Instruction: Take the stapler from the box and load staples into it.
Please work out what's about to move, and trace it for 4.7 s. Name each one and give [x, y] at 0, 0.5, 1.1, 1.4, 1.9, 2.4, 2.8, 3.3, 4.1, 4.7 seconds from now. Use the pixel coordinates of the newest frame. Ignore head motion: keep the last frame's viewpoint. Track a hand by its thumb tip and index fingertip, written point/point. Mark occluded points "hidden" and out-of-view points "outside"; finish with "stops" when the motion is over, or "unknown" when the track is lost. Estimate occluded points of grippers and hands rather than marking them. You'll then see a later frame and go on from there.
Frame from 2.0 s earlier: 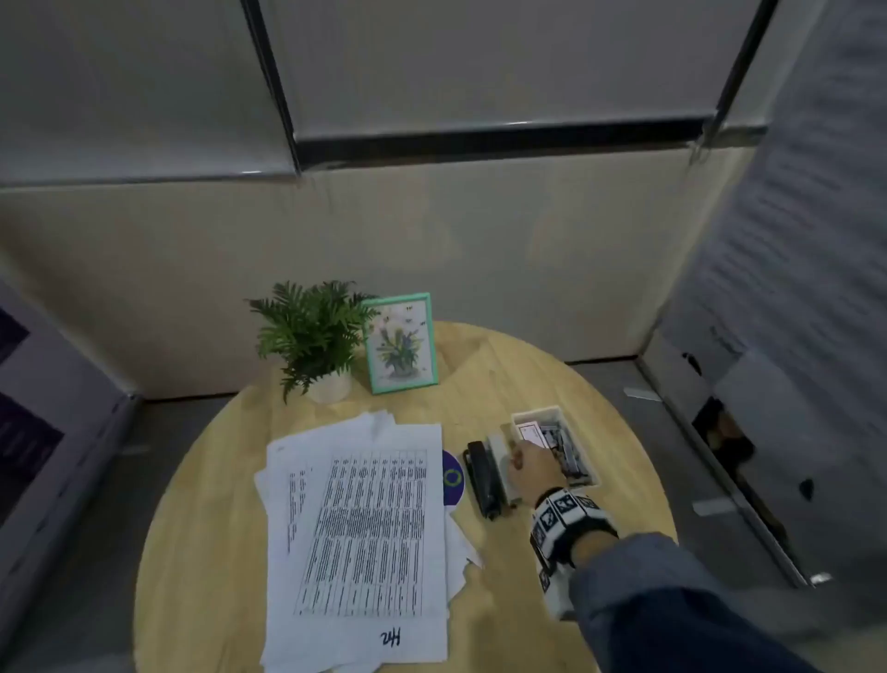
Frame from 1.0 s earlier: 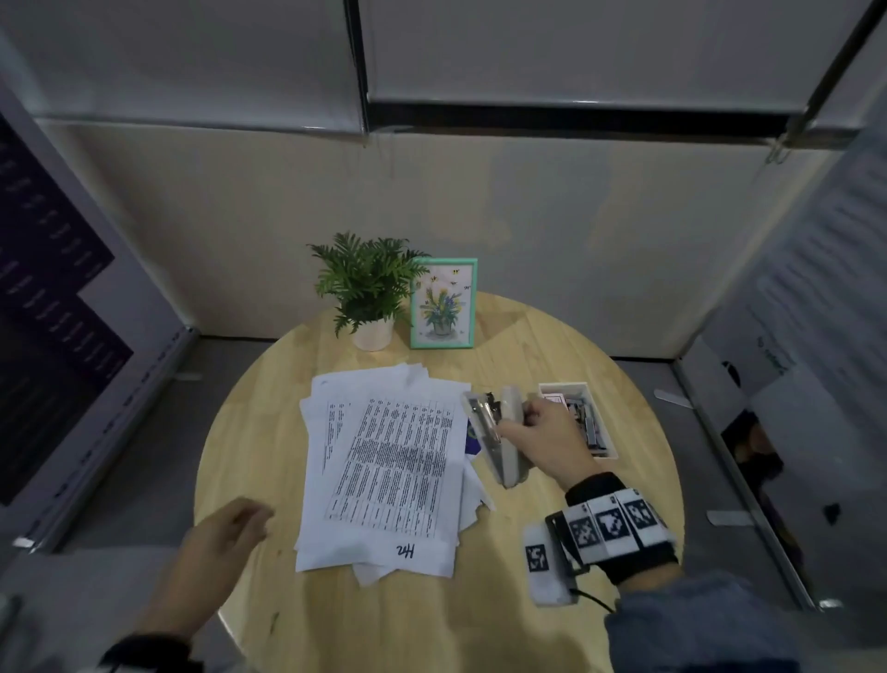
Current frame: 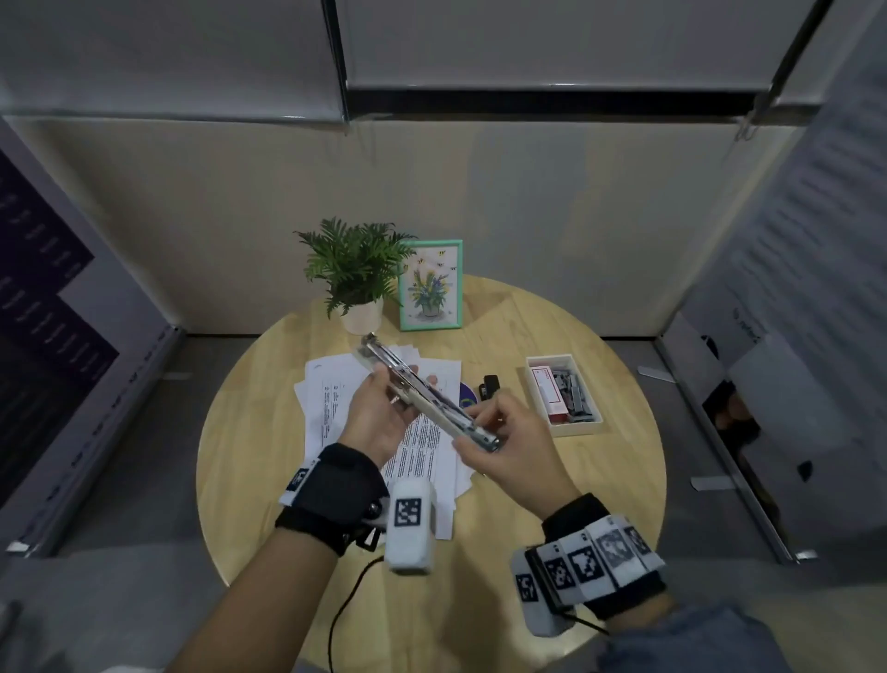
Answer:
light grey stapler: [428, 394] [446, 402] [459, 387] [465, 389] [454, 404] [451, 421] [452, 423] [456, 425] [463, 436] [431, 395]
strip of staples: hidden hidden hidden hidden [523, 347] [464, 348] [465, 353] [463, 362] hidden hidden
left hand: [383, 362]/[405, 365] [439, 357]/[440, 359] [453, 345]/[458, 347] [462, 360]/[467, 351] [454, 373]/[457, 361] [461, 387]/[466, 373] [464, 383]/[472, 381] [455, 378]/[473, 390] [458, 391]/[470, 388] [404, 375]/[410, 356]
right hand: [456, 444]/[480, 432] [487, 440]/[499, 440] [578, 395]/[579, 394] [577, 390]/[582, 396] [521, 349]/[526, 360] [464, 351]/[462, 347] [467, 358]/[463, 355] [467, 365]/[463, 361] [467, 360]/[481, 341] [464, 425]/[467, 415]

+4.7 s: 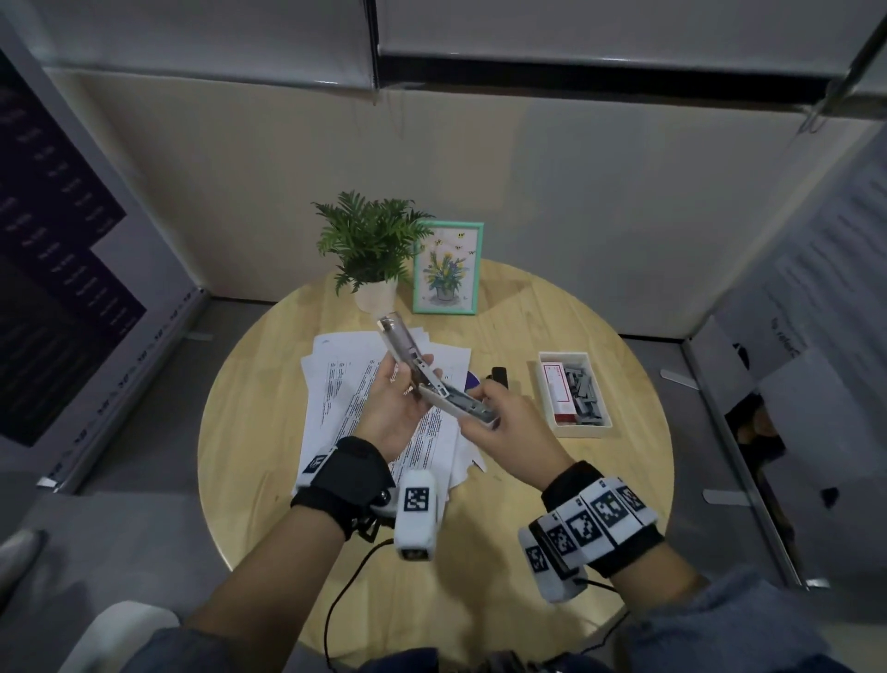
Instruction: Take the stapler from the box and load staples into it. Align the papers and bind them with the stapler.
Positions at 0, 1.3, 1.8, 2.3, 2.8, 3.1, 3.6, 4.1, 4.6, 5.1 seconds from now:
light grey stapler: [430, 384] [503, 428] [472, 454] [487, 427] [481, 429] [477, 433] [500, 435] [495, 401] [498, 395] [507, 385]
printed sheets with handwritten mark: [391, 423] [398, 428] [408, 440] [417, 439] [408, 434] [403, 417] [406, 420] [408, 412] [398, 439] [412, 437]
left hand: [404, 361]/[414, 341] [369, 395]/[367, 391] [360, 416]/[347, 411] [347, 410]/[311, 404] [343, 402]/[330, 406] [330, 393]/[328, 394] [360, 396]/[369, 385] [374, 350]/[331, 297] [431, 292]/[421, 307] [447, 337]/[440, 331]
right hand: [460, 419]/[465, 409] [495, 347]/[490, 401] [452, 429]/[450, 433] [470, 428]/[478, 421] [460, 425]/[463, 416] [451, 420]/[453, 411] [468, 375]/[484, 389] [470, 373]/[471, 368] [460, 358]/[471, 364] [467, 349]/[477, 345]

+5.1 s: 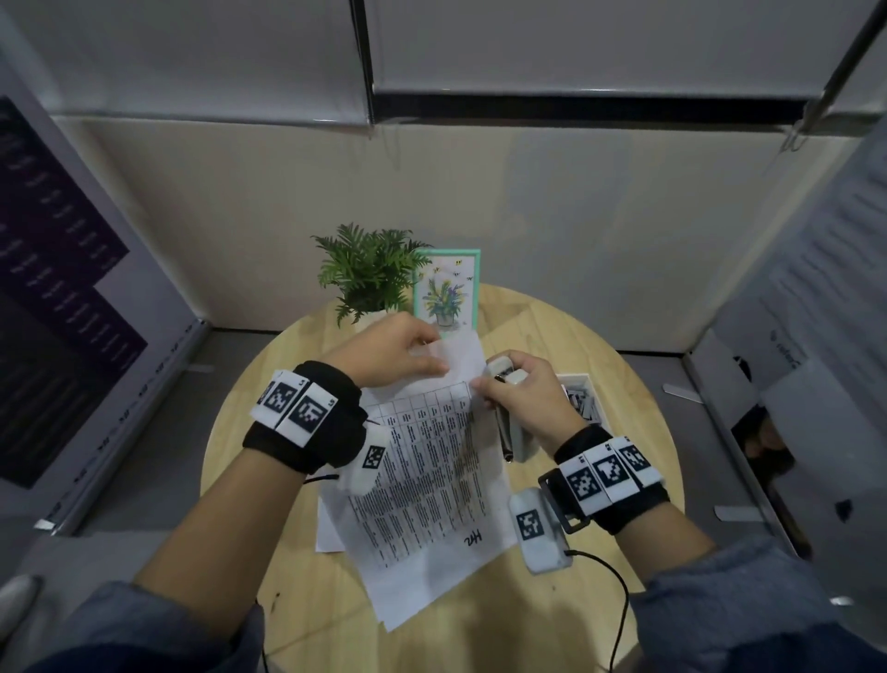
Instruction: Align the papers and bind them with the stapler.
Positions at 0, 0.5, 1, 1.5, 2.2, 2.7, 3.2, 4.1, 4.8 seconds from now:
light grey stapler: [511, 413] [517, 406] [519, 401] [535, 445] [526, 437] [504, 423] [500, 416] [536, 422] [524, 420]
printed sheets with handwritten mark: [419, 469] [423, 450] [424, 442] [417, 447] [414, 465] [427, 473] [429, 469] [419, 436] [417, 427]
left hand: [451, 368]/[443, 362] [455, 375]/[450, 355] [459, 326]/[447, 354] [439, 337]/[412, 359] [459, 387]/[420, 401] [480, 397]/[447, 408] [481, 395]/[449, 409] [425, 351]/[425, 361] [420, 341]/[422, 350]
right hand: [470, 379]/[481, 374] [484, 371]/[493, 370] [482, 368]/[492, 357] [529, 377]/[512, 415] [521, 349]/[494, 414] [484, 354]/[474, 415] [487, 352]/[481, 409] [543, 381]/[544, 389] [519, 354]/[520, 368]

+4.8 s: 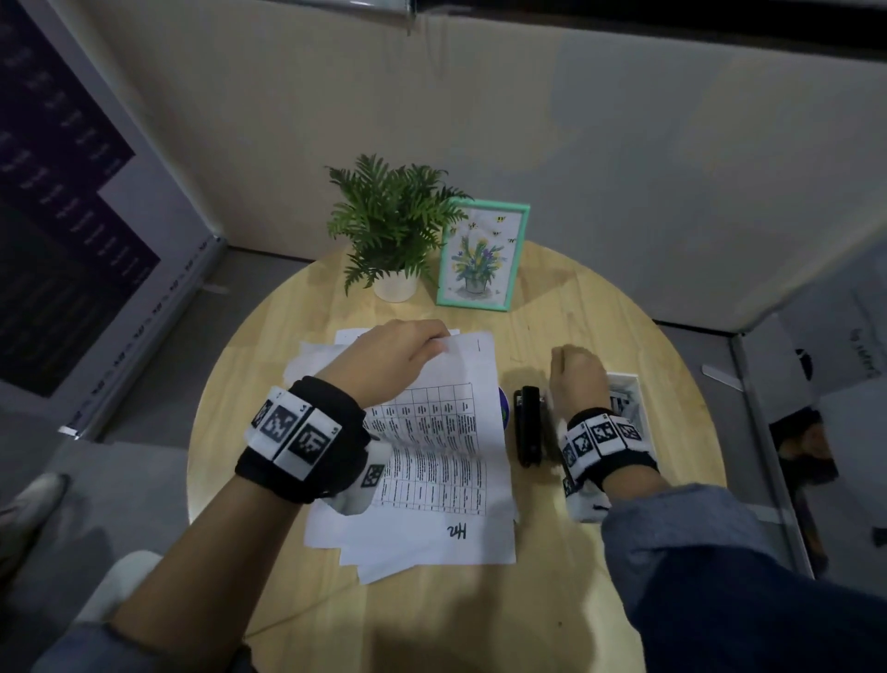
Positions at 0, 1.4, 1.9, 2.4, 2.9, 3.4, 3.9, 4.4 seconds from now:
printed sheets with handwritten mark: [427, 447] [516, 612] [508, 554] [443, 456] [121, 319] [82, 438] [231, 472] [247, 452]
left hand: [442, 340]/[443, 348] [545, 407]/[549, 433] [545, 377]/[516, 405] [414, 302]/[432, 333] [115, 378]/[108, 336] outside [204, 491]/[217, 462] [251, 478]/[256, 470]
right hand: [560, 352]/[559, 365] [622, 365]/[621, 436] [557, 358]/[551, 388] [504, 427]/[508, 433] [218, 503]/[192, 402] [380, 559]/[401, 503] [376, 570]/[395, 512] [383, 561]/[399, 504]

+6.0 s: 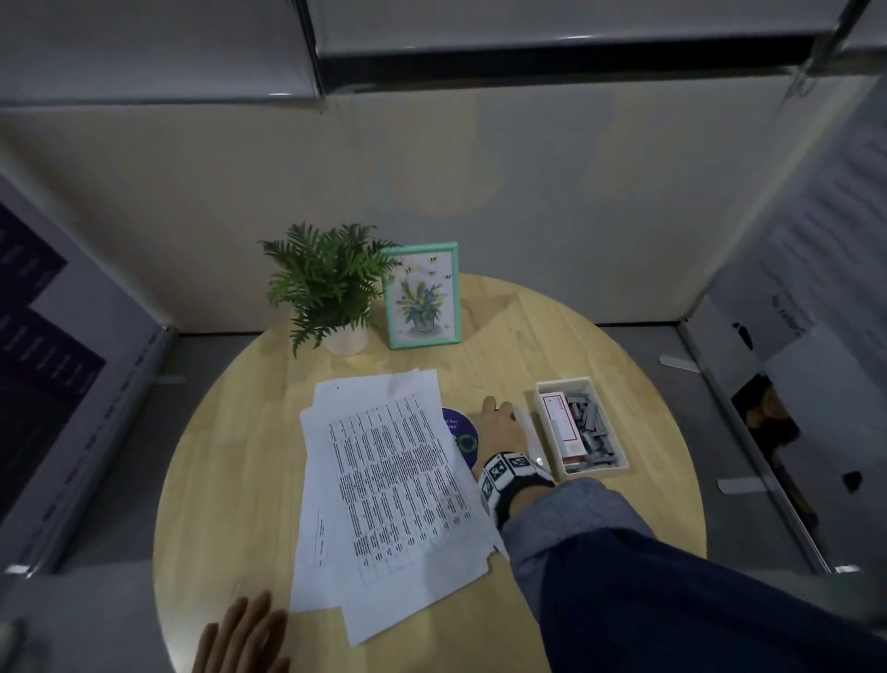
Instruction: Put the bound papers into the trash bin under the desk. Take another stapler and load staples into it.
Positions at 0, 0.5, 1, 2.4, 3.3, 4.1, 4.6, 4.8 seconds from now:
black stapler: hidden [418, 439] [378, 445] [400, 470] [401, 487] [425, 488] [444, 488] [445, 493]
strip of staples: hidden hidden hidden hidden hidden [479, 369] [445, 399] [447, 404]
right hand: [485, 444]/[490, 408] [411, 413]/[416, 374] [414, 464]/[442, 447] [583, 401]/[586, 406] [589, 407]/[588, 406] [482, 370]/[478, 358] [451, 402]/[442, 393] [451, 405]/[440, 398]

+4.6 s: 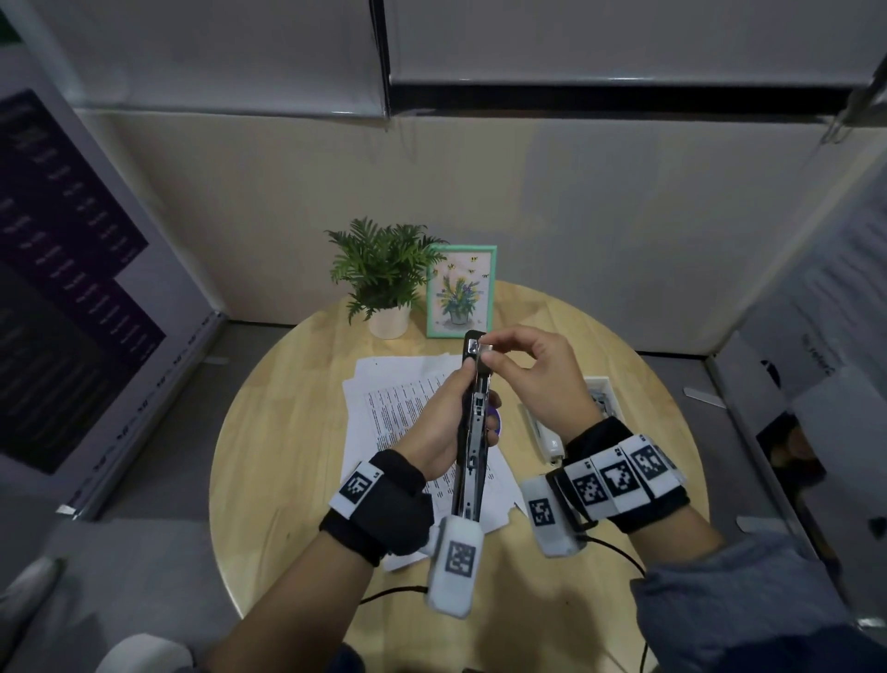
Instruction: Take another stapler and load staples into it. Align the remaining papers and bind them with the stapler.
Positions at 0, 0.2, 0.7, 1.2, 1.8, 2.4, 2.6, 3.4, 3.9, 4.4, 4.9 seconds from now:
black stapler: [473, 426] [472, 431] [472, 429] [474, 440] [474, 439] [477, 438] [478, 440] [415, 396] [506, 440] [528, 441] [497, 469]
printed sheets with table: [416, 451] [416, 451] [416, 451] [416, 451] [416, 451] [416, 451] [416, 451] [416, 451] [416, 451] [426, 453] [433, 469]
left hand: [472, 357]/[494, 378] [473, 361]/[493, 380] [475, 362]/[490, 378] [477, 370]/[489, 382] [473, 364]/[497, 379] [476, 362]/[498, 378] [481, 368]/[501, 384] [406, 390]/[422, 378] [501, 427]/[526, 435] [357, 429]/[354, 422] [386, 411]/[376, 420]
right hand: [486, 353]/[479, 344] [485, 357]/[477, 349] [488, 356]/[479, 348] [485, 366]/[478, 358] [487, 363]/[479, 354] [486, 365]/[484, 346] [491, 349]/[505, 336] [497, 392]/[492, 398] [537, 369]/[499, 396] [539, 369]/[515, 410] [482, 408]/[489, 440]

